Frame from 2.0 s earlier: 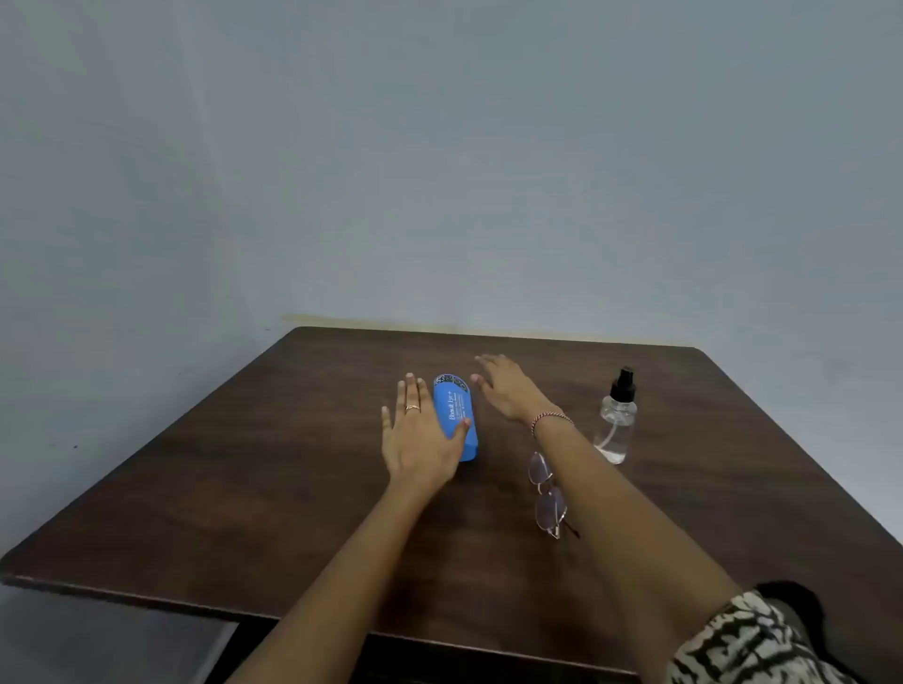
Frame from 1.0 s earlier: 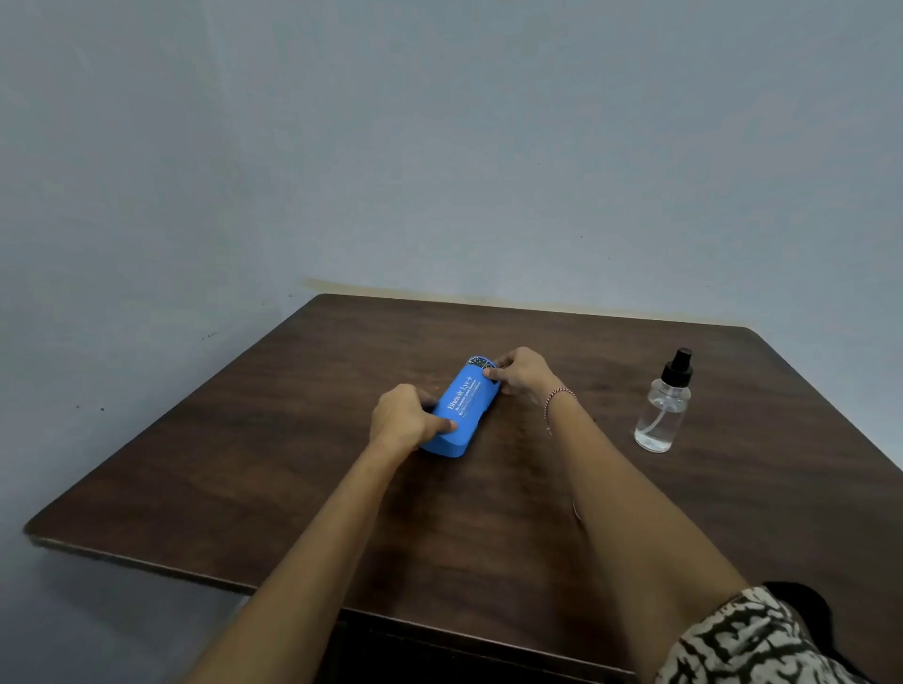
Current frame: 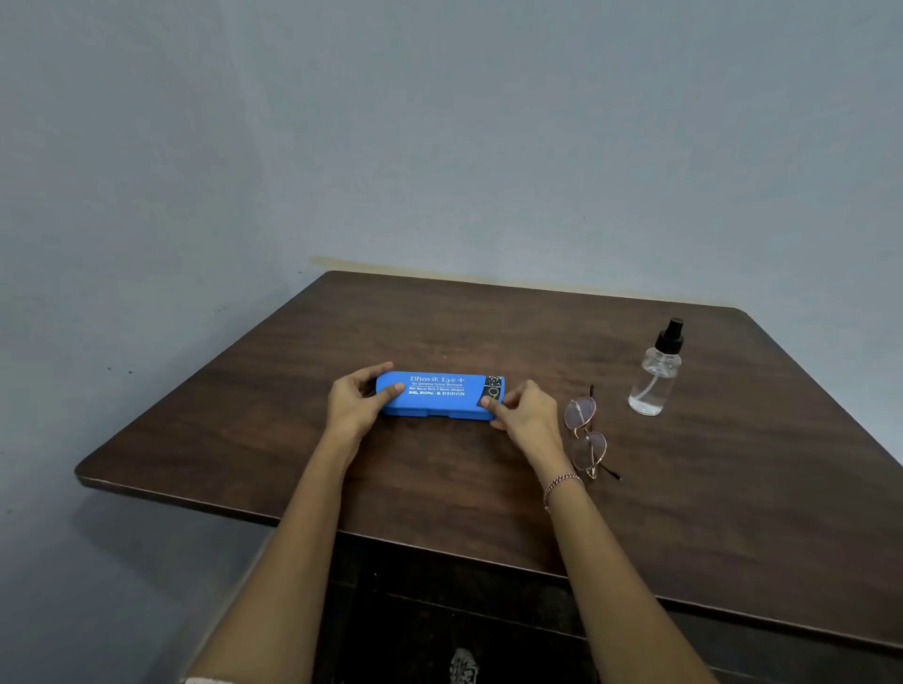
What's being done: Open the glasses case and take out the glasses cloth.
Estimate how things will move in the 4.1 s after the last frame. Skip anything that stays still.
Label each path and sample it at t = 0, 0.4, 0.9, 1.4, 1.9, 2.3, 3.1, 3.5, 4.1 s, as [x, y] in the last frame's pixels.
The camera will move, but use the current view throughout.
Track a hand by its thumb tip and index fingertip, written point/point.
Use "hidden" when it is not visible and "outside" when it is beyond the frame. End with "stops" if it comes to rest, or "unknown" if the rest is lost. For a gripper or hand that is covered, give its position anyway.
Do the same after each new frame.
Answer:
blue glasses case: [440, 395] [435, 395] [434, 393] [434, 395] [426, 380] [434, 386] [435, 394] stops
left hand: [401, 386]/[389, 366] [407, 394]/[391, 366] [412, 409]/[397, 365] [415, 422]/[388, 346] [414, 419]/[345, 327] [416, 413]/[350, 340] [397, 387]/[413, 387] [399, 386]/[418, 375] [401, 380]/[415, 372]
right hand: [484, 398]/[505, 399] [428, 407]/[433, 357] [440, 396]/[435, 357] [434, 367]/[438, 352] [433, 338]/[442, 344] [478, 362]/[488, 357] [508, 381]/[500, 375] [507, 384]/[502, 376] [499, 385]/[499, 387]

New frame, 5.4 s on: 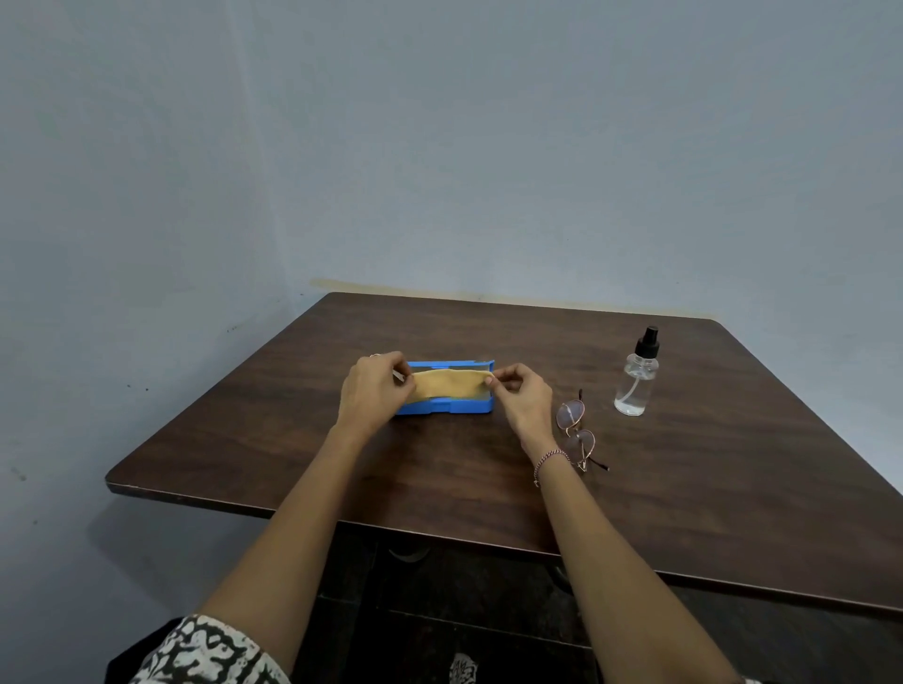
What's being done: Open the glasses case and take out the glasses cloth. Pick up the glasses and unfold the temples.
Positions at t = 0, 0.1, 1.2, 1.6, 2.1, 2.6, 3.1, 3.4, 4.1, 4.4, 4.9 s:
yellow glasses cloth: [449, 384] [446, 382] [456, 406] [476, 415] [479, 439] [473, 451] stops
wire-framed glasses: [577, 432] [577, 432] [577, 432] [577, 432] [577, 432] [577, 432] [577, 432] [577, 432] [580, 425] [587, 410] [587, 401]
left hand: [407, 378]/[407, 379] [408, 375]/[406, 376] [445, 384]/[436, 382] [465, 408]/[456, 393] [473, 439]/[470, 421] [468, 443]/[459, 425] [525, 417]/[522, 416] [548, 421]/[551, 433] [571, 424]/[569, 428] [576, 412]/[572, 413] [579, 401]/[580, 402]
right hand: [487, 378]/[492, 378] [485, 374]/[491, 374] [469, 386]/[462, 377] [493, 399]/[520, 400] [482, 439]/[481, 414] [481, 444]/[484, 424] [565, 392]/[557, 389] [601, 422]/[608, 438] [585, 428]/[587, 426] [594, 417]/[594, 414] [605, 417]/[604, 418]

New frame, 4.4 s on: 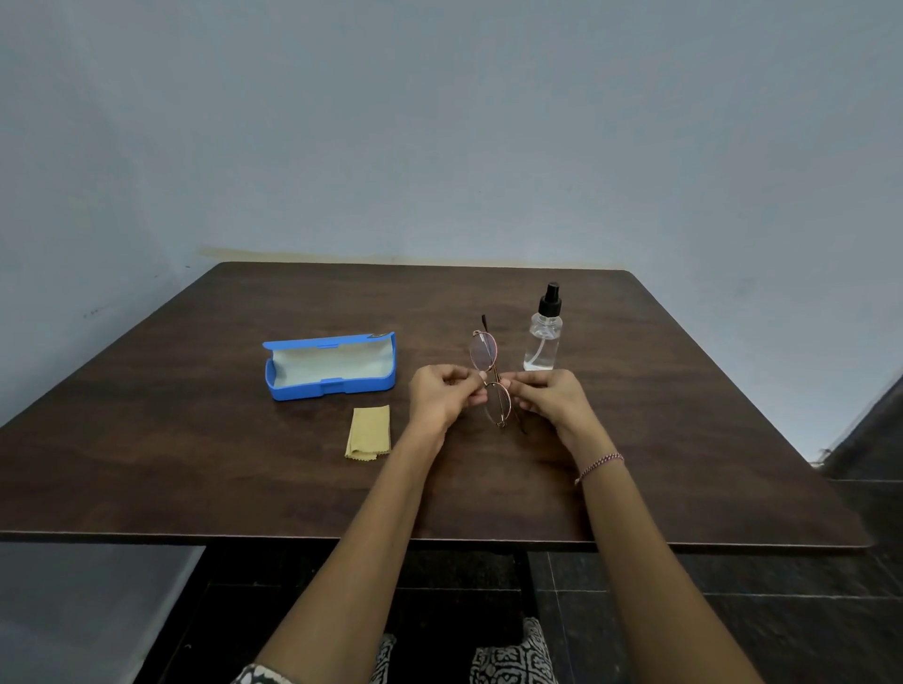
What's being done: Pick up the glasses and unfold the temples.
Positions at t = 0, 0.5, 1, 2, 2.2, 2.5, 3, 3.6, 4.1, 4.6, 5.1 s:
wire-framed glasses: [491, 377] [490, 367] [503, 371] [509, 376] [510, 378] [510, 381] [509, 374] [488, 387] [473, 387] [470, 390] [463, 384]
left hand: [480, 379]/[478, 381] [481, 368]/[482, 369] [452, 341]/[468, 343] [460, 358]/[470, 366] [465, 359]/[477, 370] [466, 366]/[476, 372] [457, 359]/[467, 366] [435, 361]/[446, 368] [414, 365]/[432, 377] [430, 388]/[430, 388] [414, 344]/[401, 362]
right hand: [499, 383]/[499, 380] [509, 383]/[508, 383] [534, 367]/[530, 367] [548, 367]/[533, 380] [550, 370]/[535, 379] [552, 371]/[534, 384] [560, 364]/[545, 376] [551, 354]/[528, 358] [524, 371]/[521, 365] [512, 378]/[516, 373] [539, 353]/[532, 366]

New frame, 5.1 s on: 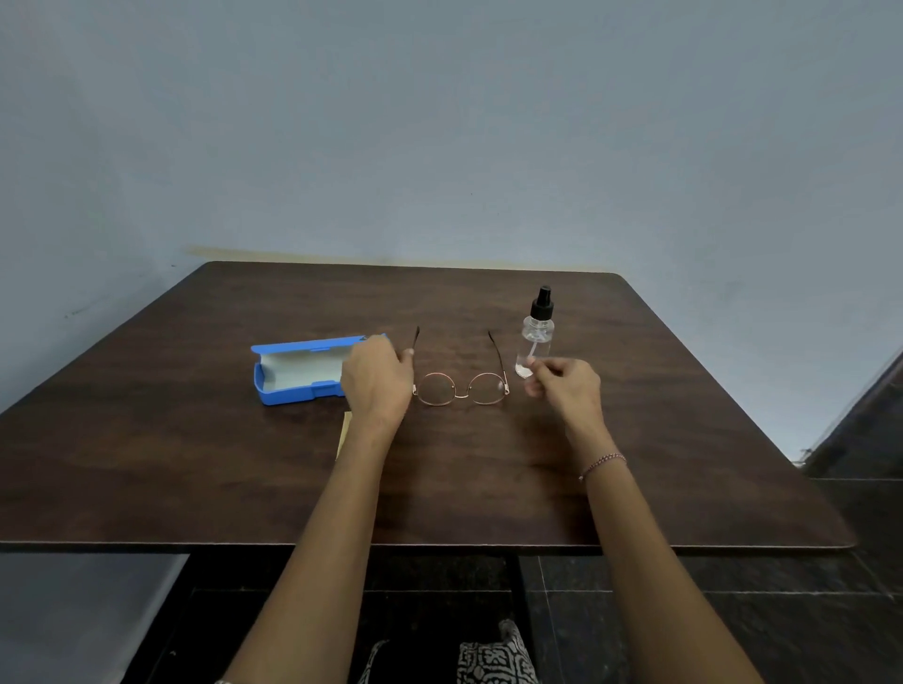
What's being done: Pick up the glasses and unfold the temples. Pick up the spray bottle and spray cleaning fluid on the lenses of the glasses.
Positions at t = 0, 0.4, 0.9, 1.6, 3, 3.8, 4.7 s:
wire-framed glasses: [461, 389] [461, 389] [461, 389] [461, 389] [485, 387] [509, 344] [514, 321]
clear spray bottle with black nozzle: [536, 334] [536, 334] [551, 327] [566, 318] [582, 340] [565, 344] [536, 345]
left hand: [406, 346]/[393, 364] [527, 333]/[512, 294] [550, 343]/[536, 303] [570, 339]/[562, 305] [442, 389]/[427, 381] [474, 335]/[474, 332] [481, 321]/[482, 319]
right hand: [531, 355]/[524, 368] [552, 335]/[561, 291] [549, 344]/[567, 298] [558, 322]/[613, 274] [565, 333]/[593, 283] [544, 341]/[562, 284] [522, 362]/[522, 310]

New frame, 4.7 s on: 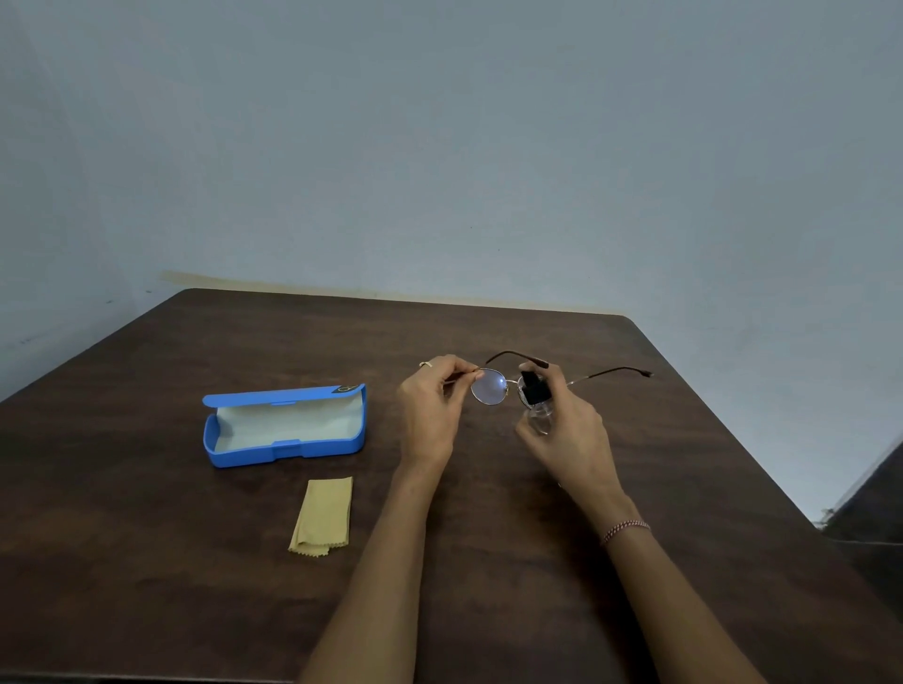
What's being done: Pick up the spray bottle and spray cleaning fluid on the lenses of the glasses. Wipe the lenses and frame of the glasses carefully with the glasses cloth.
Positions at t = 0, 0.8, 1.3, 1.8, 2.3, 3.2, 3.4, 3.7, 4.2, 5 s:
yellow glasses cloth: [323, 516] [323, 516] [323, 516] [323, 516] [323, 516] [323, 516] [323, 516] [323, 516] [316, 521] [444, 371]
wire-framed glasses: [514, 382] [514, 382] [516, 366] [524, 370] [527, 375] [512, 381] [495, 385] [443, 372] [376, 373] [437, 381]
clear spray bottle with black nozzle: [539, 409] [573, 401] [545, 407] [581, 397] [595, 393] [586, 408] stops
left hand: [476, 373]/[476, 372] [462, 374]/[461, 373] [477, 386]/[478, 392] [481, 391]/[485, 396] [478, 389]/[481, 396] [460, 380]/[455, 382] [442, 377]/[436, 382] [389, 361]/[379, 370] [323, 360]/[315, 364] [399, 365]/[392, 368]
right hand: [522, 423]/[523, 364] [553, 403]/[568, 342] [527, 412]/[529, 355] [561, 396]/[577, 340] [573, 387]/[600, 337] [566, 394]/[608, 346] [597, 388]/[651, 342] [505, 401]/[506, 371] [318, 519]/[325, 482] [452, 366]/[456, 363]

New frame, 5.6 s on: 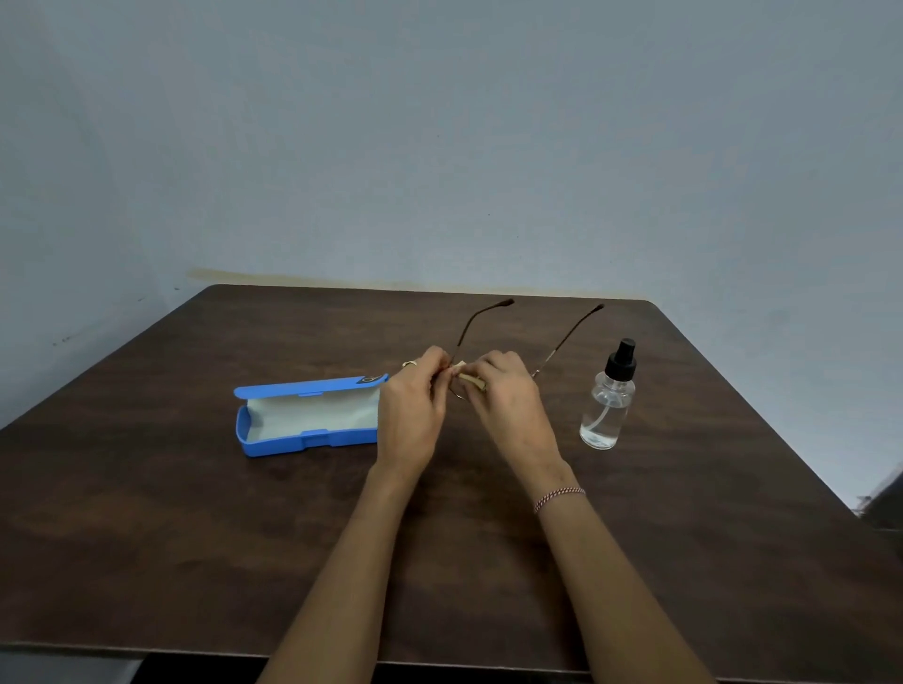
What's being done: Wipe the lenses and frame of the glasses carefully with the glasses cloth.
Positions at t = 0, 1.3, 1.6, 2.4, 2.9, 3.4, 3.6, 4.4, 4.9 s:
yellow glasses cloth: [470, 377] [457, 347] [459, 342] [466, 344] [458, 342] [471, 343] [465, 343] [480, 345] [459, 347]
wire-framed glasses: [492, 378] [486, 338] [485, 337] [483, 352] [479, 357] [480, 328] stops
left hand: [451, 368]/[449, 371] [462, 346]/[475, 326] [469, 359]/[477, 331] [472, 367]/[488, 341] [470, 369]/[482, 343] [473, 363]/[470, 321] [469, 365]/[471, 324] [481, 368]/[480, 326] [470, 364]/[481, 328]
right hand: [465, 382]/[464, 369] [476, 362]/[464, 343] [480, 353]/[468, 325] [498, 358]/[465, 331] [497, 362]/[458, 333] [481, 351]/[477, 330] [476, 355]/[470, 324] [486, 350]/[486, 340] [476, 353]/[463, 326]

